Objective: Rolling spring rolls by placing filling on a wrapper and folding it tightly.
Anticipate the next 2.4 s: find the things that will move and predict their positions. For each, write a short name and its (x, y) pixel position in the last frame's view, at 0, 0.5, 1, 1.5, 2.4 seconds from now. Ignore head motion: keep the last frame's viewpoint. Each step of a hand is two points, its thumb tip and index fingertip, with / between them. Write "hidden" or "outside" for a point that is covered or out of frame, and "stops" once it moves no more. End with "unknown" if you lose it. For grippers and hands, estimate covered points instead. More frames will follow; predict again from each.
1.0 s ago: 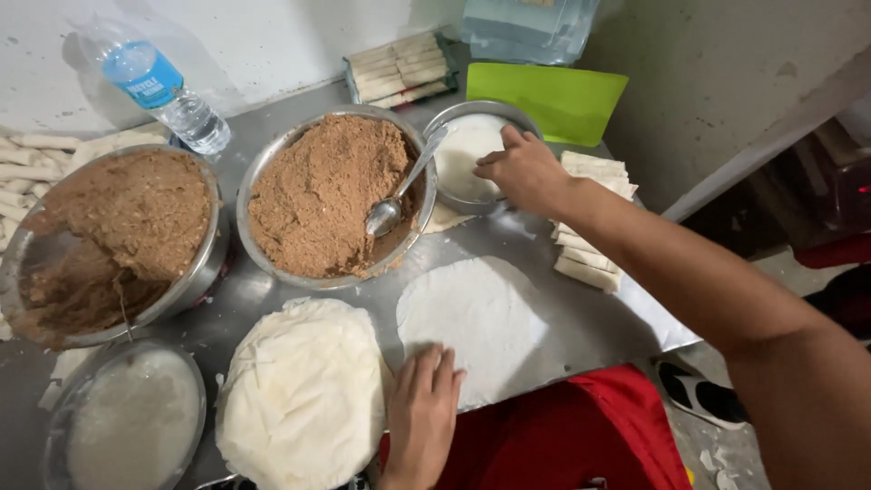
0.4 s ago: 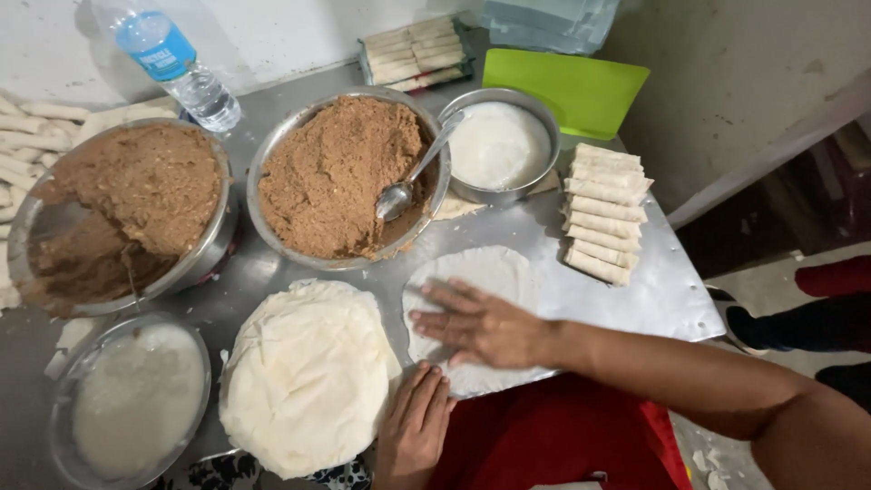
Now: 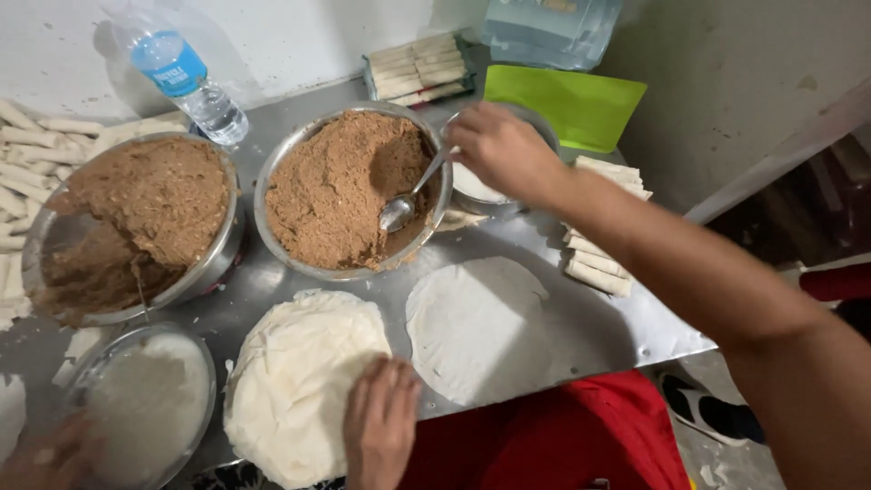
metal spoon: (416, 188) (412, 198) (415, 213) (493, 306) hidden
left hand: (417, 384)/(406, 366) (377, 357)/(361, 338) (381, 358)/(361, 335) (498, 352)/(482, 322) (460, 409)/(470, 375)
right hand: (445, 156)/(442, 151) (437, 165)/(432, 169) (442, 196)/(447, 203) (501, 302)/(510, 284) (545, 317)/(552, 310)

